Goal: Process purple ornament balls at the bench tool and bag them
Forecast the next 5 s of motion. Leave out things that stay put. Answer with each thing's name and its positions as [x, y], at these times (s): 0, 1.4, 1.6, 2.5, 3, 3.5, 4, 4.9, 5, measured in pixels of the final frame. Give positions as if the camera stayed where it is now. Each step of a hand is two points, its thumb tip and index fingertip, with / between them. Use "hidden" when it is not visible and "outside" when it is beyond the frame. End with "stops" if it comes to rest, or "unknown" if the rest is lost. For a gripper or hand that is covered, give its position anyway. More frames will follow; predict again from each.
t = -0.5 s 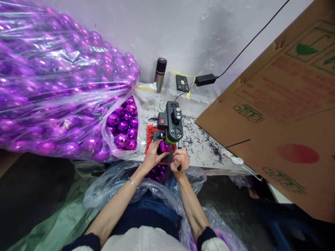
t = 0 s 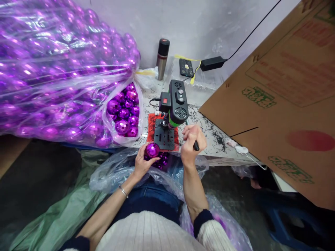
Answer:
black drill press lever handle: [196, 145] [192, 150] [194, 148] [195, 148] [186, 152] [186, 153] [185, 152] [190, 149] [190, 149]
shiny purple ornament ball: [122, 127] [124, 123] [137, 127] [163, 134] [166, 136] [166, 136] [167, 134] hidden hidden
left hand: [159, 157]/[149, 142] [132, 127]/[123, 115] [134, 125]/[134, 118] [166, 139]/[161, 128] [168, 141]/[165, 130] [169, 141]/[165, 130] [170, 141]/[166, 128] [132, 134]/[137, 128] [133, 136]/[137, 128]
right hand: [194, 128]/[184, 141] [190, 134]/[181, 145] [191, 131]/[181, 143] [189, 131]/[181, 140] [185, 140]/[177, 146] [183, 143]/[175, 146] [184, 142]/[176, 146] [188, 135]/[179, 144] [188, 134]/[179, 144]

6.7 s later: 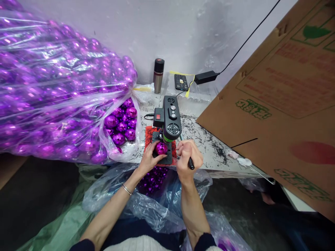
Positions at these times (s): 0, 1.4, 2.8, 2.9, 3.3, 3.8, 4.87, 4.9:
black drill press lever handle: [191, 163] [182, 171] [177, 171] [183, 170] [186, 167] [185, 168] [192, 164] [192, 164]
shiny purple ornament ball: [162, 149] [163, 149] [163, 148] [162, 148] [157, 162] hidden hidden hidden
shiny purple ornament ball: [130, 135] [130, 135] [130, 135] [130, 135] [130, 135] [132, 127] [161, 146] [161, 146]
left hand: [165, 154]/[160, 141] [167, 155]/[162, 142] [169, 155]/[164, 142] [169, 155]/[164, 141] [148, 157]/[147, 145] [137, 132]/[129, 124] [163, 151]/[158, 141] [164, 151]/[159, 141]
right hand: [184, 145]/[175, 154] [182, 157]/[171, 163] [178, 160]/[171, 163] [183, 156]/[174, 163] [184, 150]/[175, 161] [183, 152]/[174, 161] [186, 146]/[178, 157] [186, 146]/[178, 157]

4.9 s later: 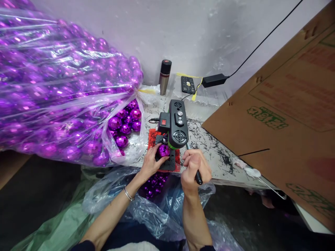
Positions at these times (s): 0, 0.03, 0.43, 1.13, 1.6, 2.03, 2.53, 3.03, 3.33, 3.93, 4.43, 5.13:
black drill press lever handle: [198, 177] [198, 177] [196, 178] [186, 181] [185, 180] [185, 180] [199, 172] [191, 178] [190, 178] [192, 178] [195, 176] [194, 178]
shiny purple ornament ball: [164, 151] [164, 151] [166, 153] [167, 154] [167, 154] [167, 153] [165, 155] [161, 177] hidden hidden hidden hidden
shiny purple ornament ball: [121, 142] [121, 142] [121, 142] [121, 142] [121, 142] [121, 142] [121, 142] [121, 138] [125, 134] [147, 154] [157, 151] [166, 153]
left hand: [166, 156]/[162, 144] [167, 156]/[162, 144] [168, 159]/[164, 147] [168, 159]/[165, 147] [169, 159]/[165, 147] [169, 159]/[165, 147] [168, 161]/[165, 149] [128, 139]/[124, 137] [132, 136]/[126, 130] [145, 147]/[150, 146] [161, 154]/[156, 144] [169, 158]/[166, 144]
right hand: [192, 156]/[183, 167] [192, 156]/[183, 167] [190, 158]/[180, 168] [186, 166]/[174, 170] [186, 167]/[175, 170] [185, 167]/[175, 170] [194, 155]/[183, 167] [189, 160]/[179, 169] [188, 160]/[178, 170] [189, 160]/[178, 170] [190, 157]/[180, 167] [189, 158]/[179, 165]

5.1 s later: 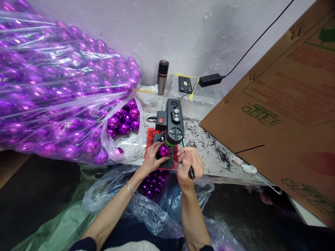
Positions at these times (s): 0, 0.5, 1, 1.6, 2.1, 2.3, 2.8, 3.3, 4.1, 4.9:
black drill press lever handle: [191, 172] [184, 176] [184, 176] [183, 176] [185, 175] [195, 168] [187, 174] stops
shiny purple ornament ball: [164, 151] [165, 151] [165, 151] [165, 151] [165, 151] [162, 158] [156, 171] hidden hidden hidden
shiny purple ornament ball: hidden hidden hidden hidden hidden hidden hidden [136, 122] [152, 148] [164, 149]
left hand: [167, 156]/[164, 143] [169, 157]/[165, 144] [169, 158]/[165, 145] [169, 157]/[165, 144] [171, 158]/[166, 144] [166, 168]/[163, 151] [138, 127]/[135, 123] [139, 127]/[135, 117] [153, 147]/[152, 144] [167, 155]/[163, 143]
right hand: [186, 153]/[176, 161] [183, 161]/[173, 166] [183, 163]/[173, 166] [182, 164]/[173, 166] [186, 158]/[176, 166] [190, 150]/[179, 162] [185, 156]/[176, 166] stops

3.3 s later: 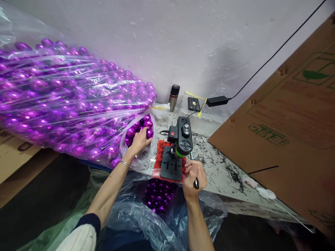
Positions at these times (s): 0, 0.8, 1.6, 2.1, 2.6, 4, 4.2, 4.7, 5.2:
shiny purple ornament ball: [149, 133] [162, 158] [173, 162] [174, 163] [174, 164] hidden hidden hidden hidden
shiny purple ornament ball: hidden [148, 137] [148, 137] [148, 137] [148, 137] [147, 132] [146, 139] [167, 161] [174, 162]
left hand: [151, 138]/[148, 129] [163, 158]/[162, 155] [175, 168]/[173, 156] [176, 168]/[173, 156] [177, 168]/[173, 156] [150, 137]/[147, 127] [147, 138]/[146, 133] [172, 165]/[166, 156] [176, 167]/[173, 156]
right hand: [194, 166]/[185, 176] [194, 164]/[185, 173] [194, 166]/[185, 173] [192, 172]/[182, 176] [193, 174]/[182, 177] [193, 167]/[185, 176] [195, 164]/[186, 174] stops

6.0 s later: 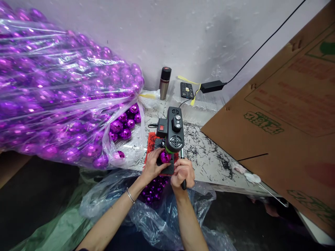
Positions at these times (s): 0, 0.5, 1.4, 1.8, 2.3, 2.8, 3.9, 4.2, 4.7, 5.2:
black drill press lever handle: [184, 184] [183, 184] [195, 179] [189, 182] [187, 181] [189, 180] [188, 182] [184, 183] stops
shiny purple ornament ball: [125, 135] [125, 135] [125, 135] [125, 135] [132, 132] [143, 143] [166, 155] stops
left hand: [168, 161]/[164, 150] [168, 162]/[165, 150] [166, 167]/[163, 154] [143, 161]/[144, 150] [136, 136]/[130, 126] [140, 140]/[143, 135] [168, 161]/[164, 148] stops
right hand: [182, 170]/[173, 173] [183, 170]/[172, 173] [190, 158]/[179, 169] [186, 163]/[176, 173] [184, 163]/[175, 173] [186, 161]/[176, 172] [184, 164]/[174, 171] [182, 167]/[172, 172] stops

